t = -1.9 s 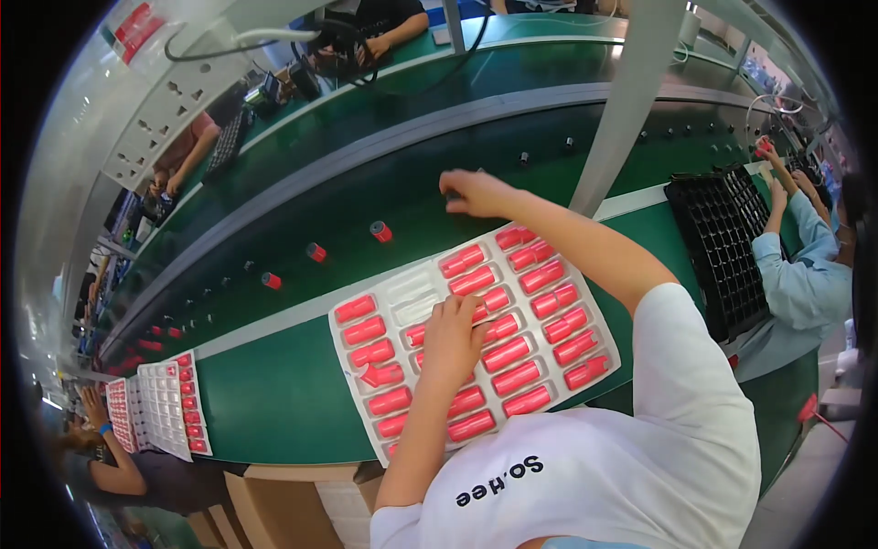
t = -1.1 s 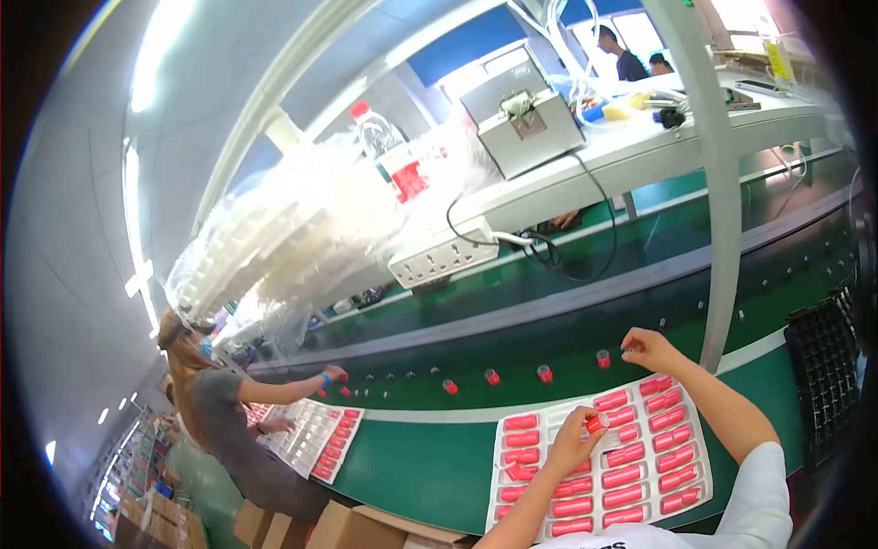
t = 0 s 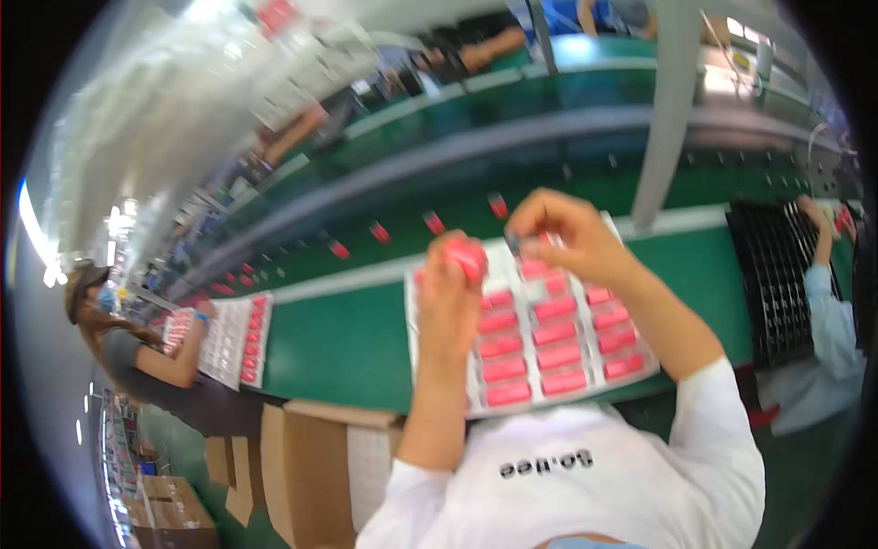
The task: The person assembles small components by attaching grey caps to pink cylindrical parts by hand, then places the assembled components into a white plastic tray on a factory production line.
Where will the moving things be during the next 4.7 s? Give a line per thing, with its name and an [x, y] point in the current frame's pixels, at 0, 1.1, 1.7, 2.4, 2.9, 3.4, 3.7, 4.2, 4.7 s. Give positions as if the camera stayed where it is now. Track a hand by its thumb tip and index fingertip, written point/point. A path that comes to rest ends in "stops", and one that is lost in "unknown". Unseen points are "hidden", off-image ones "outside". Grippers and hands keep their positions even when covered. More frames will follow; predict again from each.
pink cylindrical shell: [465, 258] [508, 303] [512, 279] [447, 216] stops
grey cap: [516, 243] [509, 287] [519, 274] hidden hidden [444, 211] stops
pink cylindrical shell: [443, 278] [443, 278] [443, 278] [449, 272] [490, 264] [493, 274] [504, 279] [510, 285] [501, 282]
grey cap: hidden hidden hidden hidden [490, 221] [488, 257] [491, 265] [499, 268] [498, 267]
left hand: [447, 260]/[462, 238] [498, 274]/[524, 301] [505, 275]/[520, 294] [447, 287]/[446, 272] [515, 276]/[489, 252] [518, 273]/[494, 256] [525, 281]/[510, 263] [534, 288]/[516, 268] [529, 284]/[507, 265]
right hand: [527, 253]/[528, 238] [526, 295]/[510, 286] [532, 280]/[525, 273] [520, 187]/[525, 179] [502, 225]/[516, 217] [506, 277]/[526, 255] [520, 284]/[516, 260] [515, 285]/[503, 261] [511, 287]/[510, 257]

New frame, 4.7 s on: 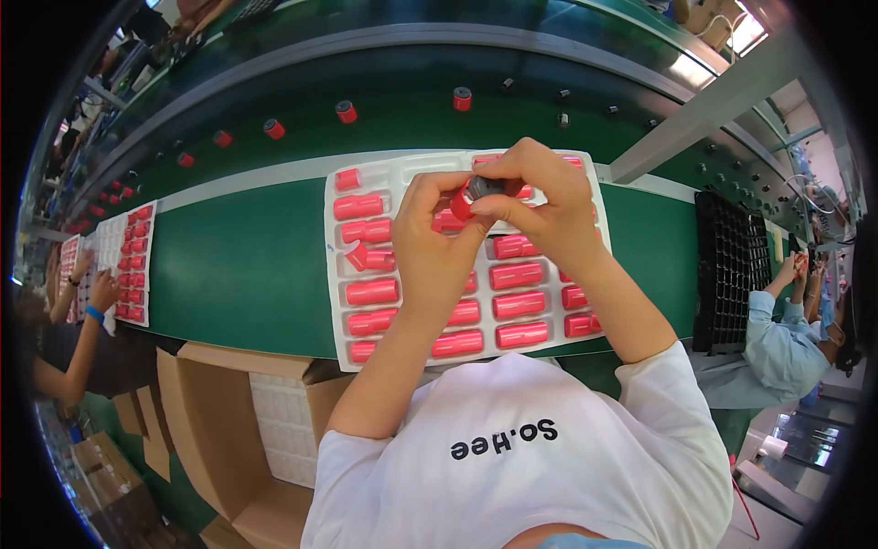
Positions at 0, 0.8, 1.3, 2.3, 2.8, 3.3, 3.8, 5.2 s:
pink cylindrical shell: [464, 203] [472, 191] [473, 207] hidden hidden [469, 87] stops
grey cap: [481, 188] [500, 181] [495, 201] [477, 112] [471, 86] stops
pink cylindrical shell: [347, 180] [347, 180] [347, 180] [345, 174] [344, 172] [464, 184] [494, 208] hidden
grey cap: hidden hidden hidden hidden [481, 131] [478, 150] [497, 184] hidden
left hand: [493, 209]/[469, 179] [496, 201]/[478, 177] [490, 216]/[480, 191] [360, 204]/[357, 187] [351, 184]/[344, 173] [425, 163]/[460, 168] [445, 178]/[486, 196] [364, 218]/[362, 196]
right hand: [477, 212]/[483, 173] [504, 198]/[507, 166] [504, 219]/[506, 187] [528, 103]/[533, 89] [475, 126]/[478, 125] [480, 162]/[491, 147] [495, 201]/[491, 179] [522, 111]/[530, 97]

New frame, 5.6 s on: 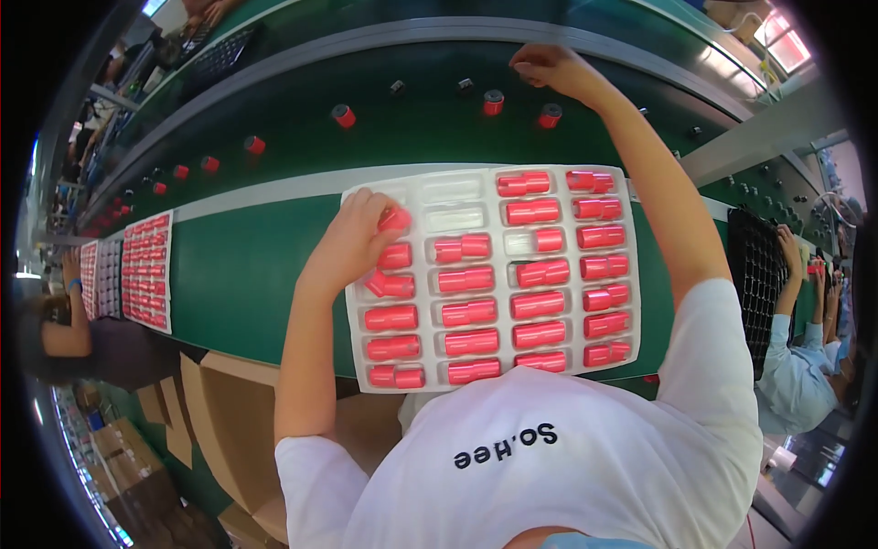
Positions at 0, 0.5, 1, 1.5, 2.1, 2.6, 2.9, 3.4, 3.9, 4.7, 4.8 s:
pink cylindrical shell: [394, 220] [479, 243] [417, 350] [558, 136] [552, 142] stops
grey cap: [521, 69] [520, 268] [373, 446] [563, 125] [550, 127] stops
pink cylindrical shell: [476, 246] [476, 246] [476, 246] [476, 246] [472, 249] [494, 217] [492, 233] [496, 236] [545, 132] [539, 149] [539, 149]
grey cap: hidden hidden hidden hidden [544, 89] [510, 180] [507, 210] [512, 220] [549, 123] [543, 141] [543, 141]
pink cylindrical shell: [480, 279] [480, 279] [480, 279] [480, 279] [480, 279] [480, 279] [479, 280] [478, 281] [477, 283] [504, 244] [499, 241]
left hand: [390, 235]/[384, 216] [492, 219]/[452, 193] [510, 238]/[478, 221] [451, 222]/[435, 182] [457, 260]/[459, 240] [495, 229]/[492, 205] [498, 239]/[489, 214] [509, 244]/[496, 221] [475, 293]/[476, 269] [508, 248]/[496, 212] [509, 247]/[492, 210]
right hand: [509, 77]/[509, 72] [481, 206]/[477, 182] [503, 228]/[500, 213] [545, 124]/[551, 106] [543, 99]/[534, 86] [518, 191]/[529, 171] [517, 222]/[512, 209] [521, 236]/[520, 216] [546, 125]/[555, 114] [508, 227]/[516, 210] [505, 236]/[510, 217]

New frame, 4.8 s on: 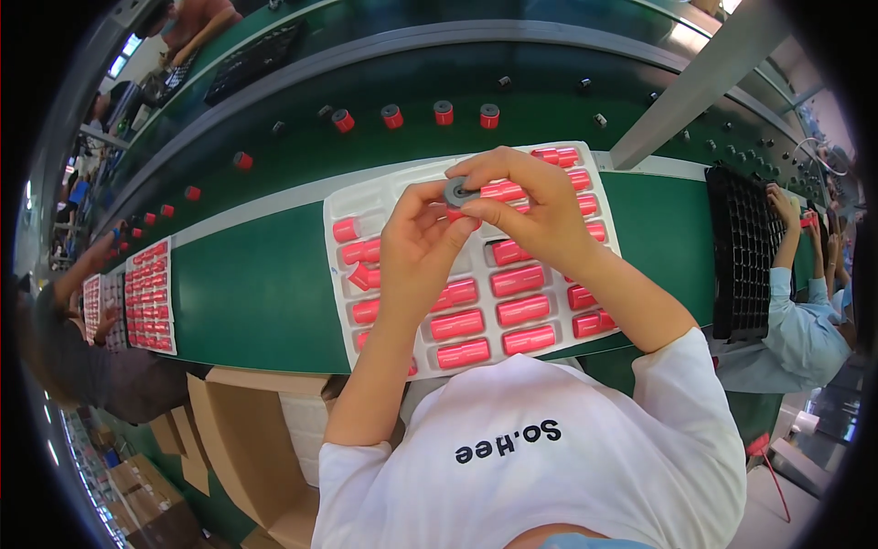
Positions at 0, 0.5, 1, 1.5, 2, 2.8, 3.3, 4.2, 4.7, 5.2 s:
pink cylindrical shell: [462, 213] [463, 236] [491, 214] [493, 210] [508, 116] [445, 120] stops
grey cap: [460, 191] [467, 219] [486, 201] [487, 191] [472, 164] [443, 112] stops
pink cylindrical shell: hidden hidden hidden hidden [537, 246] [498, 199] [485, 210] [506, 184] [481, 120] [481, 120]
grey cap: hidden hidden hidden hidden hidden [545, 136] [483, 184] [505, 164] [481, 110] [481, 110]
pink cylindrical shell: [505, 253] [505, 253] [505, 253] [505, 253] [505, 253] [505, 253] [505, 253] [505, 253] [495, 231] [479, 198]
left hand: [474, 219]/[456, 188] [486, 234]/[443, 203] [502, 215]/[464, 185] [499, 205]/[465, 174] [524, 251]/[520, 223] [494, 209]/[495, 187] [479, 204]/[479, 187] [495, 187]/[489, 175] [508, 268]/[517, 249] [450, 182]/[471, 175]
right hand: [467, 207]/[470, 188] [484, 226]/[482, 207] [495, 236]/[487, 196] [490, 234]/[485, 189] [504, 119]/[506, 105] [522, 151]/[517, 139] [492, 192]/[490, 176] [503, 176]/[508, 153] [536, 108]/[547, 96] [519, 156]/[528, 140]

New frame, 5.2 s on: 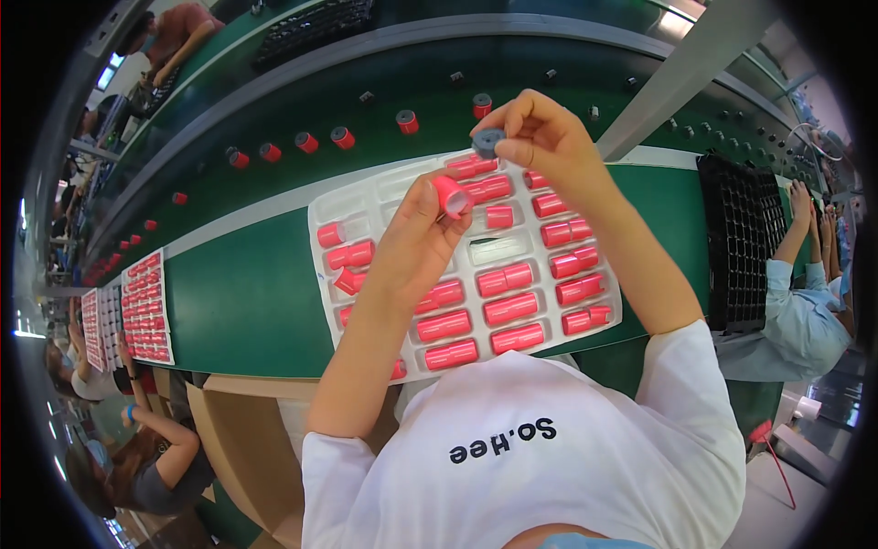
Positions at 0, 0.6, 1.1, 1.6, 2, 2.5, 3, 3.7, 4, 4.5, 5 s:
pink cylindrical shell: [451, 196] [441, 244] [444, 251] [494, 108] [423, 119] stops
grey cap: [488, 141] [443, 225] [442, 234] [493, 98] [421, 110] stops
pink cylindrical shell: [499, 217] [499, 217] [499, 217] [499, 217] [499, 212] [469, 199] [458, 209] [483, 169] [487, 153] [494, 124] [502, 94]
grey cap: hidden hidden hidden hidden [518, 106] [479, 178] [455, 203] [473, 161] [485, 133] [506, 86] [506, 86]
grey cap: hidden hidden hidden hidden hidden hidden hidden hidden hidden [487, 117] [511, 144]
left hand: [427, 182]/[449, 174] [423, 187]/[459, 215] [434, 200]/[465, 221] [499, 228]/[497, 196] [500, 232]/[496, 203] [494, 205]/[463, 185] [489, 204]/[454, 190] [487, 195]/[461, 168] [483, 199]/[475, 172] [500, 196]/[497, 169] [517, 194]/[496, 166]
right hand: [493, 153]/[502, 137] [463, 231]/[456, 211] [465, 245]/[459, 220] [496, 107]/[502, 92] [515, 116]/[517, 107] [478, 188]/[486, 165] [476, 198]/[484, 187] [483, 156]/[480, 141] [514, 91]/[519, 83] [483, 122]/[487, 118] [519, 156]/[523, 142]

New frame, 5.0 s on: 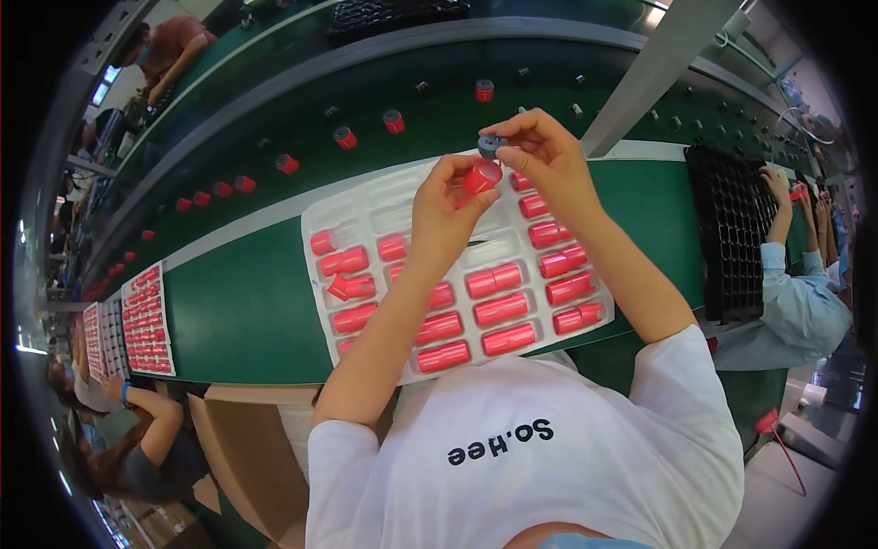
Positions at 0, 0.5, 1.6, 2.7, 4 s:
pink cylindrical shell: [481, 177] [466, 189] hidden [467, 101] [467, 101]
grey cap: [490, 144] [473, 172] hidden [467, 91] [467, 91]
pink cylindrical shell: hidden hidden [461, 159] [465, 186] [484, 100]
grey cap: hidden hidden [489, 121] [477, 163] [483, 91]
left hand: [500, 194]/[478, 167] [492, 193]/[462, 170] [469, 178]/[457, 151] [492, 187]/[464, 162] [419, 158]/[450, 154]
right hand: [499, 155]/[502, 142] [481, 190]/[479, 172] [484, 120]/[486, 115] [488, 181]/[486, 158] [483, 144]/[473, 126]

